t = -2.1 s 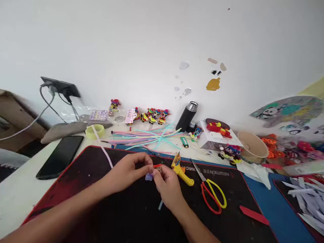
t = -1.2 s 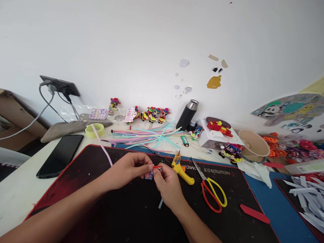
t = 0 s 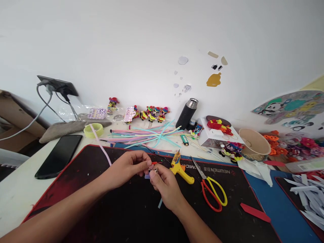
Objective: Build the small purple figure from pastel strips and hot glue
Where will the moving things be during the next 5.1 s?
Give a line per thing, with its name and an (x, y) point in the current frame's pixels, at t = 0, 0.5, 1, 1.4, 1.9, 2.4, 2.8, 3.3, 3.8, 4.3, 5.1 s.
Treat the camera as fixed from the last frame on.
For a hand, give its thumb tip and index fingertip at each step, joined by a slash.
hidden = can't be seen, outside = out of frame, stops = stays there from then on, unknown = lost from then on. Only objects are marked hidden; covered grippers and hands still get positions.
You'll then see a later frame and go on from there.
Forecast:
small metal clasp with pink charm: (155, 169) (157, 168) (156, 169) (156, 170) (157, 169) (157, 169) (159, 168) (160, 167) (160, 168) (159, 168) (164, 165)
right hand: (151, 170)/(148, 178) (151, 166)/(151, 178) (150, 169)/(147, 179) (150, 169)/(147, 177) (151, 169)/(148, 177) (151, 169)/(150, 176) (153, 167)/(155, 176) (153, 167)/(155, 177) (153, 167)/(155, 177) (152, 167)/(153, 177) (156, 163)/(157, 170)

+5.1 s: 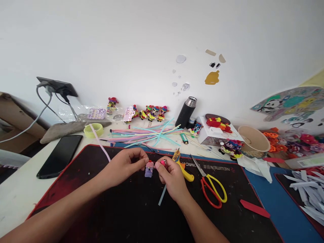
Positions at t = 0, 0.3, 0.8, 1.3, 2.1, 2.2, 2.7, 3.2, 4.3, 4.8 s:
left hand: (151, 159)/(146, 165) (151, 157)/(146, 164) (152, 156)/(146, 163) (155, 161)/(151, 163) (157, 166)/(150, 167) (157, 167)/(151, 168) (156, 169)/(152, 171) (156, 165)/(150, 170) (151, 157)/(147, 163) (153, 162)/(149, 167)
right hand: (156, 161)/(157, 168) (158, 160)/(156, 165) (154, 164)/(154, 170) (155, 163)/(156, 168) (157, 160)/(157, 163) (157, 160)/(156, 163) (157, 161)/(156, 165) (159, 159)/(160, 164) (155, 164)/(152, 174) (154, 167)/(157, 181)

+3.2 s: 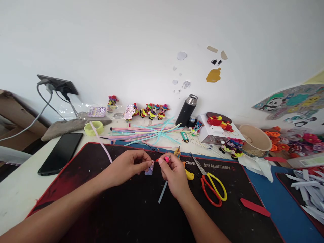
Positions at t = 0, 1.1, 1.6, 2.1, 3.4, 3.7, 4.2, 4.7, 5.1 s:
thin red cord: (156, 161) (152, 153) (156, 157) (156, 159) (157, 161) stops
small metal clasp with pink charm: (167, 159) (159, 162) (158, 165) stops
left hand: (156, 163)/(150, 168) (151, 155)/(147, 161) (153, 160)/(149, 165) (154, 161)/(149, 167) (153, 164)/(148, 170) stops
right hand: (159, 157)/(160, 162) (155, 162)/(152, 172) (153, 164)/(156, 179) (151, 166)/(156, 178) stops

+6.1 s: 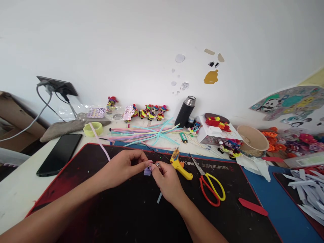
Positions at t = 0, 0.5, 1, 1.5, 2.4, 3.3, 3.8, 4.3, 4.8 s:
thin red cord: (152, 162) (151, 161) (141, 149) (137, 145) (149, 153) (153, 157) (153, 162) (154, 158) (153, 163)
small metal clasp with pink charm: (157, 165) (156, 166) (134, 196) (116, 198) hidden hidden hidden hidden hidden
left hand: (153, 162)/(146, 169) (150, 160)/(144, 168) (142, 147)/(135, 156) (136, 143)/(131, 153) (146, 151)/(142, 158) (148, 153)/(145, 161) (151, 161)/(148, 166) (149, 156)/(144, 164) (151, 161)/(146, 167)
right hand: (151, 165)/(155, 175) (149, 165)/(154, 178) (125, 202)/(125, 206) (106, 209)/(113, 199) (155, 155)/(152, 158) (160, 154)/(161, 161) (156, 159)/(158, 166) (162, 154)/(161, 164) (156, 157)/(155, 167)

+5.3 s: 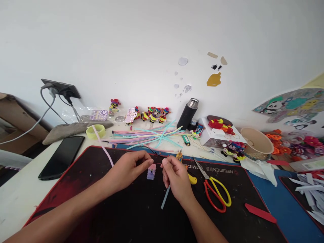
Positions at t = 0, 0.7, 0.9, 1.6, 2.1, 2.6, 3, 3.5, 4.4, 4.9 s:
left hand: (154, 159)/(149, 168) (157, 164)/(155, 165) (158, 166)/(154, 168) (155, 162)/(153, 165) (157, 165)/(154, 166) (156, 163)/(154, 165) (156, 164)/(153, 165) (157, 163)/(155, 166) (155, 163)/(157, 162) (153, 164)/(156, 166)
right hand: (164, 158)/(163, 168) (164, 159)/(163, 170) (162, 160)/(161, 172) (159, 162)/(155, 171) (159, 163)/(157, 172) (158, 164)/(155, 172) (158, 166)/(155, 174) (159, 165)/(155, 173) (159, 163)/(157, 173) (159, 164)/(158, 174)

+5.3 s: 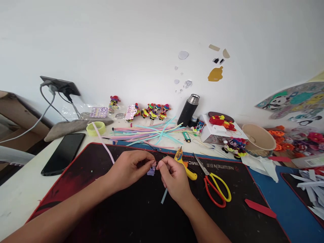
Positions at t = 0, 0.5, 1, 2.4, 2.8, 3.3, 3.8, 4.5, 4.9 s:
left hand: (153, 161)/(154, 165) (152, 164)/(155, 169) (157, 165)/(156, 170) (158, 166)/(154, 169) (158, 166)/(155, 169) (157, 166)/(156, 168) (157, 169)/(155, 171) (158, 165)/(157, 164) (155, 160)/(150, 166)
right hand: (158, 160)/(158, 170) (157, 161)/(156, 171) (158, 162)/(157, 172) (157, 163)/(155, 171) (156, 164)/(154, 173) (156, 164)/(155, 172) (155, 166)/(154, 175) (159, 161)/(158, 170) (158, 160)/(157, 169)

